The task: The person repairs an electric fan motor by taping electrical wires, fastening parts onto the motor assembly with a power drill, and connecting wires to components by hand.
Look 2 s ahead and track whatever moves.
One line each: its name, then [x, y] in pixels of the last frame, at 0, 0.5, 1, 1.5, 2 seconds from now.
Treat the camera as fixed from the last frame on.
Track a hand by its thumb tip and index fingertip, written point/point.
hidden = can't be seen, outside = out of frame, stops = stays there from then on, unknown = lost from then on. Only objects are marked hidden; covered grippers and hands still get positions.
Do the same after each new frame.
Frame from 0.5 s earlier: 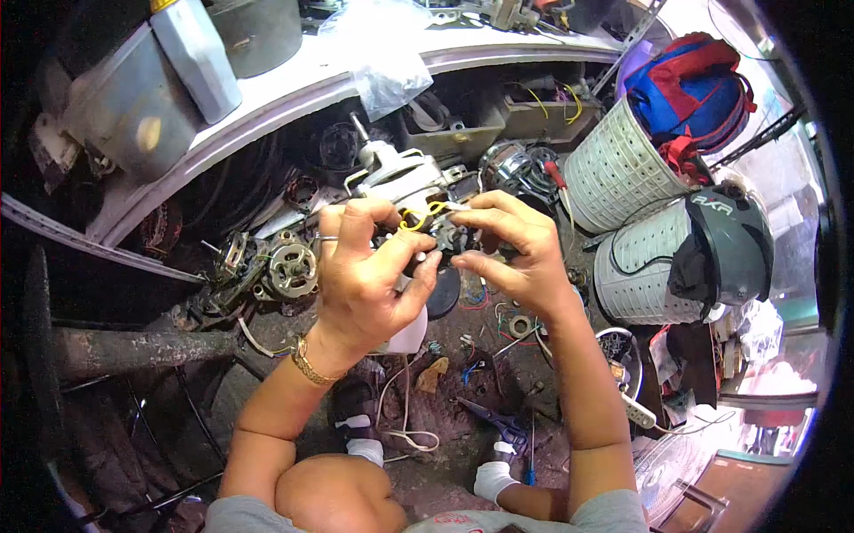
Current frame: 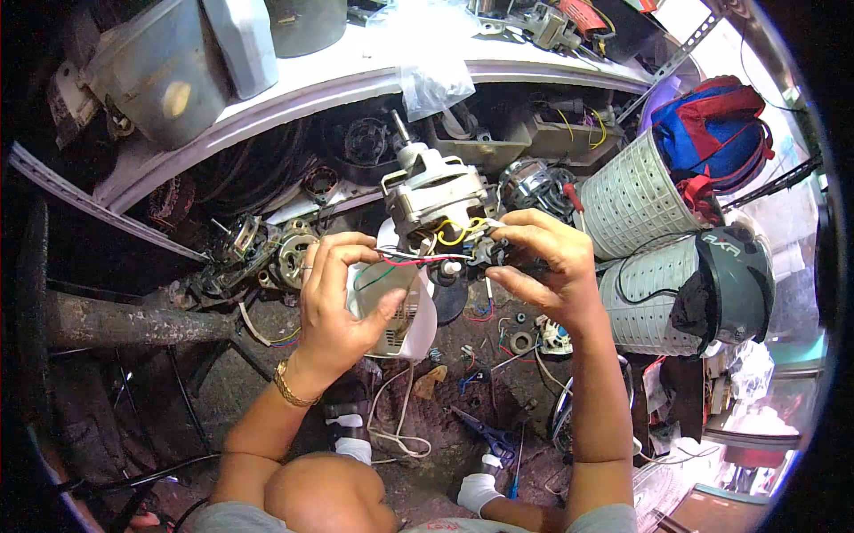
bundle of red, white and black motor wires: [424, 257] [436, 258] [461, 243] [468, 236] [475, 232]
left hand: [402, 292]/[369, 264] [410, 266]/[406, 248] [456, 271]/[461, 251] [457, 269]/[459, 256] [463, 263]/[462, 257]
right hand: [490, 276]/[497, 235] [489, 274]/[499, 236] [489, 275]/[497, 238] [511, 254]/[501, 239] [503, 248]/[499, 246]

